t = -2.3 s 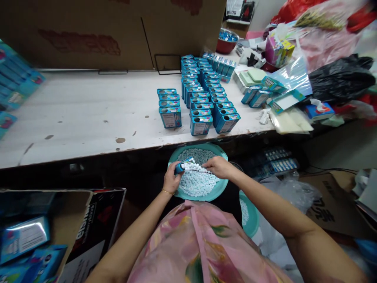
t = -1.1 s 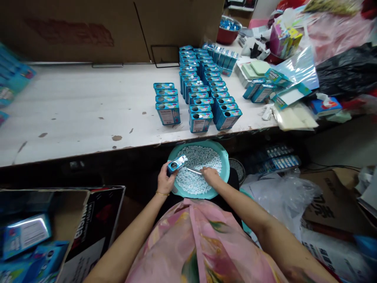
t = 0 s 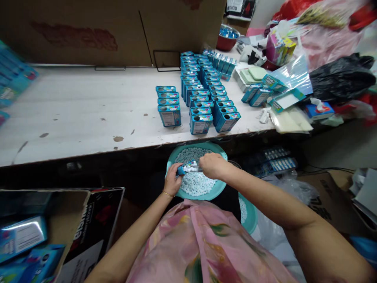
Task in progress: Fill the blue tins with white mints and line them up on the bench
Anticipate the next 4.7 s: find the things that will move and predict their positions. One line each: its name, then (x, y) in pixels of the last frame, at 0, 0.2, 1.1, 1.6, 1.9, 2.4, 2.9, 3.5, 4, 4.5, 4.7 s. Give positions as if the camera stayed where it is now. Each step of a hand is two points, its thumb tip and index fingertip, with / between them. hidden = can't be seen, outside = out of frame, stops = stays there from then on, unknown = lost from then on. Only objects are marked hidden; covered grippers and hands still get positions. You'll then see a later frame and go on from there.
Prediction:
metal scoop: (193, 168) (197, 167) (195, 178) (197, 173) (190, 171) (216, 167) (204, 174) (196, 175) (196, 174) (198, 170) (190, 175)
blue mint tin: (185, 168) (183, 168) (176, 168) (177, 169) (182, 170) (173, 166) (170, 123) stops
blue mint tin: hidden hidden hidden hidden hidden hidden hidden hidden (33, 273) (59, 217) (154, 200)
left hand: (181, 174)/(183, 165) (180, 174)/(180, 165) (176, 174)/(172, 165) (175, 175)/(174, 166) (177, 177)/(180, 167) (168, 172)/(169, 161) (163, 132)/(155, 120) outside (43, 260)/(22, 263) (25, 224)/(18, 212) (143, 195)/(145, 192)
right hand: (203, 168)/(201, 167) (209, 167)/(206, 168) (204, 179)/(200, 180) (210, 174)/(203, 175) (201, 171)/(200, 175) (228, 169)/(222, 169) (214, 177)/(209, 175) (201, 180)/(200, 176) (202, 178)/(200, 175) (206, 172)/(200, 169) (201, 178)/(196, 176)

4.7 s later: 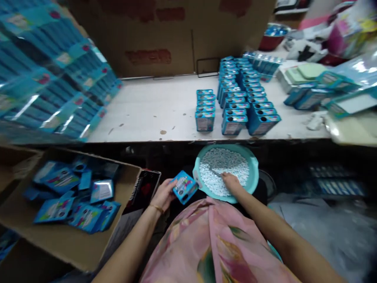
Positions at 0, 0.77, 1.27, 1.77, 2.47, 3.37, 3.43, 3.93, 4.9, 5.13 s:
metal scoop: (216, 173) (230, 179) (222, 179) (229, 166) (235, 165) (226, 170) (224, 168) (234, 163) (224, 165) (222, 166)
blue mint tin: (184, 186) (193, 184) (196, 169) (216, 165) (208, 163) (211, 166) (212, 166) (208, 163) (212, 164) (213, 167)
left hand: (177, 179)/(178, 178) (193, 191)/(193, 180) (194, 172)/(192, 166) (216, 171)/(216, 162) (208, 169)/(205, 160) (211, 172)/(210, 162) (211, 173)/(211, 162) (208, 170)/(206, 161) (211, 171)/(210, 161) (211, 173)/(211, 162)
right hand: (227, 178)/(222, 176) (238, 181)/(236, 182) (229, 181)/(224, 178) (244, 168)/(237, 169) (247, 170)/(239, 168) (240, 173)/(235, 175) (238, 171)/(233, 173) (245, 169)/(239, 169) unknown

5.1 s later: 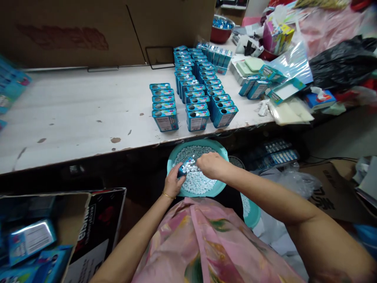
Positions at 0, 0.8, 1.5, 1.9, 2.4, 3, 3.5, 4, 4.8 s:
metal scoop: (191, 167) (207, 162) (200, 178) (193, 170) (205, 165) (199, 185) (194, 171) (212, 162) (215, 164)
blue mint tin: (185, 167) (180, 165) (176, 166) (185, 168) (181, 167) (176, 166) (186, 169) (184, 168) (182, 164)
left hand: (184, 175)/(183, 164) (182, 172)/(178, 163) (178, 173)/(174, 164) (184, 176)/(182, 164) (181, 175)/(178, 165) (178, 173)/(174, 164) (183, 177)/(182, 165) (182, 178)/(181, 165) (184, 171)/(180, 161)
right hand: (203, 166)/(200, 167) (216, 163)/(211, 163) (208, 178)/(203, 178) (204, 167)/(202, 169) (216, 165)/(212, 166) (205, 182)/(201, 182) (205, 170)/(202, 172) (225, 163)/(217, 162) (226, 165)/(219, 163)

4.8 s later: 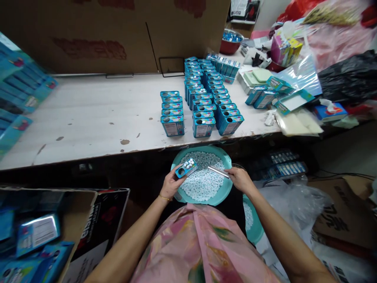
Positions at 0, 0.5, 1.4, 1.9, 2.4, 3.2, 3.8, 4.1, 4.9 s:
metal scoop: (219, 171) (206, 163) (207, 169) (206, 170) (202, 173) (198, 181) (205, 170) (204, 170) (197, 177)
blue mint tin: (186, 169) (189, 167) (177, 128) stops
blue mint tin: hidden hidden hidden hidden hidden (166, 197) (179, 179) (191, 171) (178, 167)
left hand: (186, 177)/(184, 166) (190, 173)/(187, 163) (171, 134)/(166, 126) (37, 210)/(2, 218) unknown
right hand: (230, 173)/(222, 170) (219, 169)/(211, 164) (218, 176)/(212, 170) (215, 177)/(213, 171) (209, 178)/(207, 174) (206, 187)/(202, 188) (217, 174)/(210, 173) (215, 169)/(209, 171) (207, 182)/(203, 182)

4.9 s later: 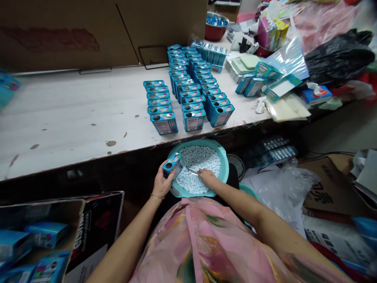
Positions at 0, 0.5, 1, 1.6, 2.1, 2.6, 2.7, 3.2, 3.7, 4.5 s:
metal scoop: (193, 171) (197, 171) (188, 166) (194, 172) (197, 173) (188, 169) (188, 168) (201, 163) (196, 181) (188, 168)
blue mint tin: (172, 164) (175, 165) (184, 167) (175, 165) (175, 166) (184, 168) (184, 167) (181, 167) (175, 167) (183, 166)
left hand: (175, 172)/(169, 161) (177, 173)/(173, 162) (183, 175)/(184, 161) (178, 172)/(172, 162) (178, 172)/(174, 161) (182, 176)/(183, 163) (182, 176)/(183, 163) (181, 175)/(180, 162) (176, 173)/(172, 162) (181, 176)/(181, 162)
right hand: (203, 175)/(199, 176) (209, 174)/(200, 172) (194, 165)/(194, 165) (201, 174)/(197, 175) (210, 174)/(201, 172) (197, 166)/(196, 167) (197, 166)/(196, 167) (213, 163)/(208, 165) (202, 181)/(198, 183) (198, 167)/(199, 169)

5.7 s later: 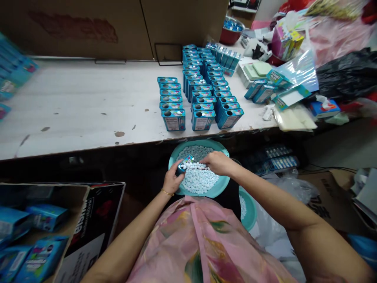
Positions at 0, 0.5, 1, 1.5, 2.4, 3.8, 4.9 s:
metal scoop: hidden (197, 166) (211, 167) (209, 170) (195, 152) (200, 169) (205, 164)
blue mint tin: (171, 107) (171, 107) (171, 107) (171, 107) (170, 95) (173, 68) (173, 68)
blue mint tin: (174, 120) (174, 120) (174, 120) (174, 120) (175, 103) (173, 73) (173, 73)
blue mint tin: (184, 165) (184, 166) (182, 159) (176, 127) (176, 112) (174, 84) (174, 84)
blue mint tin: hidden hidden hidden hidden hidden (39, 221) (158, 205)
row of blue tins: (170, 90) (170, 90) (170, 90) (170, 90) (164, 77) (174, 57) (174, 57)
left hand: (184, 172)/(183, 161) (182, 175)/(182, 162) (178, 168)/(182, 153) (180, 134)/(165, 107) (174, 116)/(173, 92) (83, 225)/(56, 221) (153, 201)/(158, 192)

